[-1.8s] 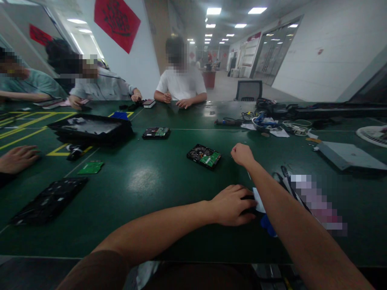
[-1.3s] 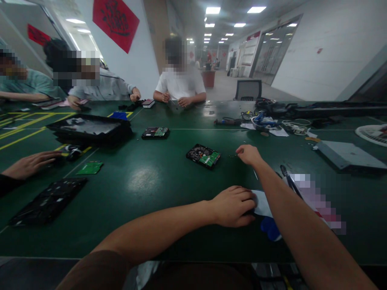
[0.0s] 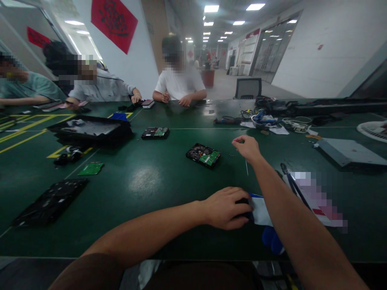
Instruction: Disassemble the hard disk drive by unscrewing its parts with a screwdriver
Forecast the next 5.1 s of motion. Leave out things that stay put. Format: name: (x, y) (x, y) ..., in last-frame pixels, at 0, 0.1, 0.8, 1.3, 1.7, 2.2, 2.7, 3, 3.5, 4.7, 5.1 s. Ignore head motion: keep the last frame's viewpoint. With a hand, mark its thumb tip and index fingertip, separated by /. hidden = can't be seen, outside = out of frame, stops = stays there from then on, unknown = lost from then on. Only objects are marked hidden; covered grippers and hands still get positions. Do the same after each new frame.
black hard disk drive with green circuit board: (203, 155) (203, 155) (203, 155) (203, 152) (205, 159) (202, 164) (202, 164) (206, 161) (208, 159) (206, 157) (205, 158)
screwdriver with black and yellow handle: (246, 164) (244, 163) (237, 169) (233, 168) (233, 169) (220, 169) (219, 167) (216, 157) (212, 138) (196, 135) (196, 136)
left hand: (248, 222)/(254, 211) (249, 221)/(254, 208) (225, 175)/(226, 171) (215, 167)/(212, 161) (193, 170)/(202, 165) (192, 170)/(198, 165) (193, 170)/(199, 165) (200, 174)/(203, 167) (211, 158)/(203, 143) (199, 138)/(199, 125) (199, 139)/(199, 126)
right hand: (233, 142)/(234, 141) (229, 143)/(231, 142) (218, 152)/(220, 149) (216, 149)/(216, 148) (212, 152)/(211, 152) (198, 157)/(197, 158) (199, 154)/(199, 155) (208, 140)/(205, 141) (201, 138)/(207, 135) (202, 174)/(209, 158) (205, 171)/(209, 158)

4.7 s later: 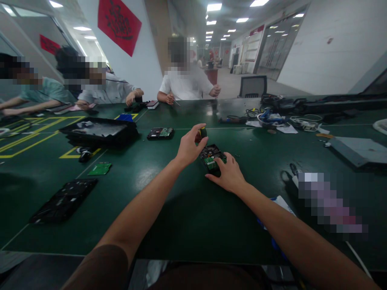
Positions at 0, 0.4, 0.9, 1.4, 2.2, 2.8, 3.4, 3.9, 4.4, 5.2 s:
screwdriver with black and yellow handle: (203, 135) (202, 136) (202, 136) (202, 137) (207, 139) stops
left hand: (206, 139)/(206, 125) (206, 140)/(206, 127) (206, 140)/(206, 127) (206, 140)/(207, 127) (211, 143)/(212, 129) (213, 145)/(214, 131) (209, 144)/(217, 131) (211, 143)/(213, 129) stops

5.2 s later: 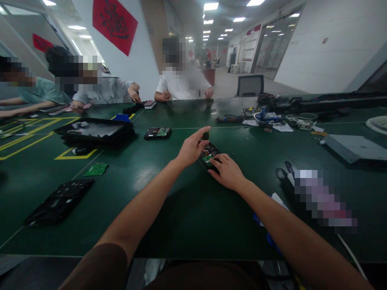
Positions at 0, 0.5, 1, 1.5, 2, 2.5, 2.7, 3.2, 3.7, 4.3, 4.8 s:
left hand: (206, 142)/(210, 128) (207, 142)/(210, 129) (208, 135)/(210, 132) (201, 132)/(204, 133) (205, 126)/(206, 128) stops
right hand: (210, 170)/(210, 161) (210, 169)/(210, 161) (210, 170)/(210, 161) (209, 170)/(210, 160) (210, 170)/(210, 160) (213, 166)/(214, 160) (214, 166)/(216, 159) (217, 160)/(217, 160) (217, 160)/(221, 154) (217, 160)/(218, 156) (218, 161)/(214, 157)

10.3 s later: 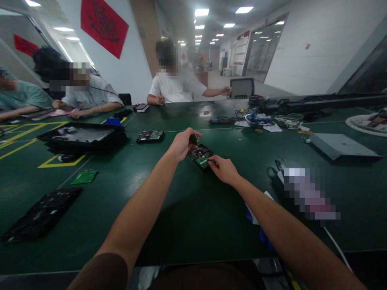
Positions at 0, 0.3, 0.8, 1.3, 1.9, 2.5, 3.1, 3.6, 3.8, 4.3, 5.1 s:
right hand: (210, 162)/(209, 159) (210, 162)/(209, 159) (210, 162)/(209, 159) (210, 162)/(209, 159) (210, 162)/(209, 159) (207, 164)/(209, 159) (204, 170)/(211, 159) (211, 160)/(211, 156) stops

